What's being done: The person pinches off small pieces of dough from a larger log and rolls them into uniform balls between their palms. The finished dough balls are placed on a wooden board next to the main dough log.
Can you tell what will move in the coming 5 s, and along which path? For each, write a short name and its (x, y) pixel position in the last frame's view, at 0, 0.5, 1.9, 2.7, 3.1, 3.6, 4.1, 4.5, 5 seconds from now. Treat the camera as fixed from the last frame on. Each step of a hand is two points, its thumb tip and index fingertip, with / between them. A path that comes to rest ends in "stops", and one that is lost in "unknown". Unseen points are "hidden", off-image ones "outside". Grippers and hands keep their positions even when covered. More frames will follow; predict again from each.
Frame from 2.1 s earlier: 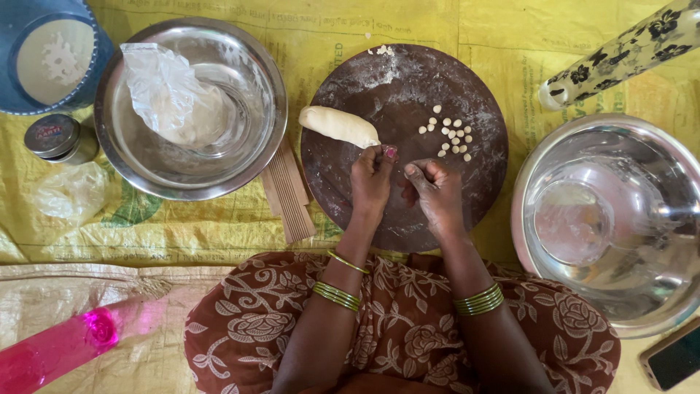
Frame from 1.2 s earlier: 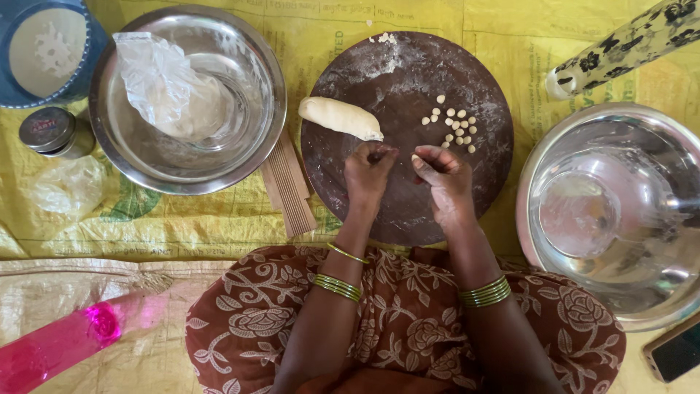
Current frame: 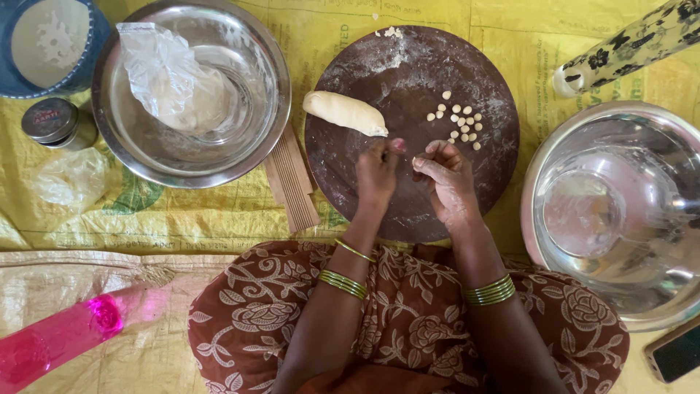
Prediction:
small dough ball: (417, 161) (421, 154) (432, 152) (437, 148) (435, 149) (432, 157) (432, 147) (431, 151) (427, 152)
left hand: (398, 147)/(401, 153) (369, 137)/(384, 156) (368, 134)/(373, 126) (357, 113)/(360, 112) (372, 135)/(366, 126) (373, 117)/(356, 114) (373, 124)/(366, 119) (368, 130)/(366, 121) (376, 202)/(377, 178)
right hand: (420, 157)/(427, 151) (429, 154)/(423, 146) (438, 154)/(433, 147) (443, 149)/(438, 141) (442, 150)/(439, 143) (437, 156)/(434, 150) (440, 153)/(438, 141) (431, 155)/(430, 147) (428, 153)/(427, 146)

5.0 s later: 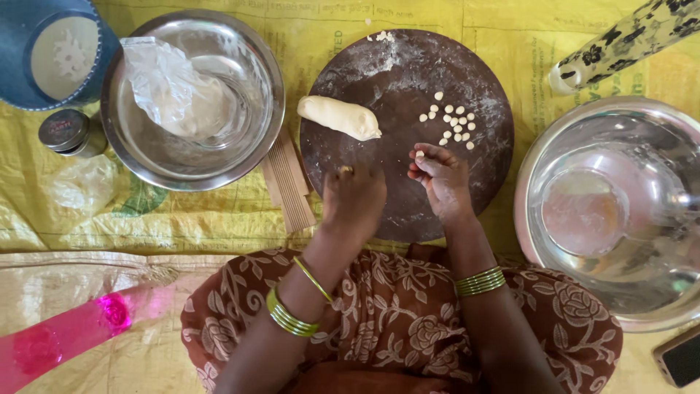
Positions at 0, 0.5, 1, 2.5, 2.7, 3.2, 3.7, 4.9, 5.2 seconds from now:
small dough ball: (419, 154) hidden hidden (414, 163) (411, 155) (407, 157) (434, 146) (424, 155) (428, 151)
left hand: (366, 205)/(367, 182) (369, 193)/(369, 193) (370, 190)/(364, 170) (386, 171)/(393, 166) (402, 163)/(412, 148) (407, 160)/(395, 154) (389, 147)/(387, 151) (395, 159)/(390, 147) (393, 162)/(390, 148)
right hand: (420, 156)/(418, 148) (413, 162)/(411, 165) (370, 141)/(382, 129) (419, 169)/(415, 164) (419, 164)/(414, 165) (414, 158)/(406, 153) (435, 144)/(425, 170) (427, 150)/(426, 140) (442, 144)/(426, 153)

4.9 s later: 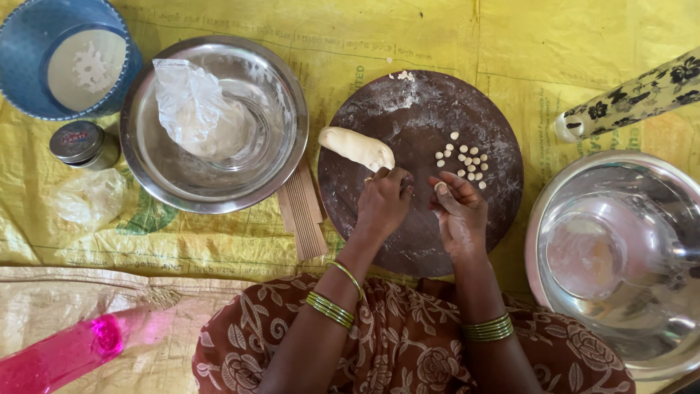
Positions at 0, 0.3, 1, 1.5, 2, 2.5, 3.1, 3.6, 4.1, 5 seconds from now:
small dough ball: (442, 188) (445, 185) (435, 188) (455, 170) stops
small dough piece: hidden hidden hidden hidden hidden hidden (415, 206) (429, 192) (438, 189) (421, 197)
left hand: (410, 189)/(406, 177) (408, 192)/(406, 178) (408, 195)/(404, 179) (410, 194)/(401, 181) (379, 192)/(373, 180) (382, 198)/(382, 184) (381, 197)/(382, 176) (387, 199)/(390, 193) (386, 186)/(390, 172) (394, 192)/(392, 183)
right hand: (442, 183)/(441, 173) (456, 178)/(440, 186) (438, 187)/(434, 181) (454, 177)/(457, 168) (421, 190)/(418, 180) (384, 187)/(391, 181) (415, 216)/(411, 205) (438, 192)/(428, 185) (437, 186)/(430, 190) (427, 191)/(417, 189)

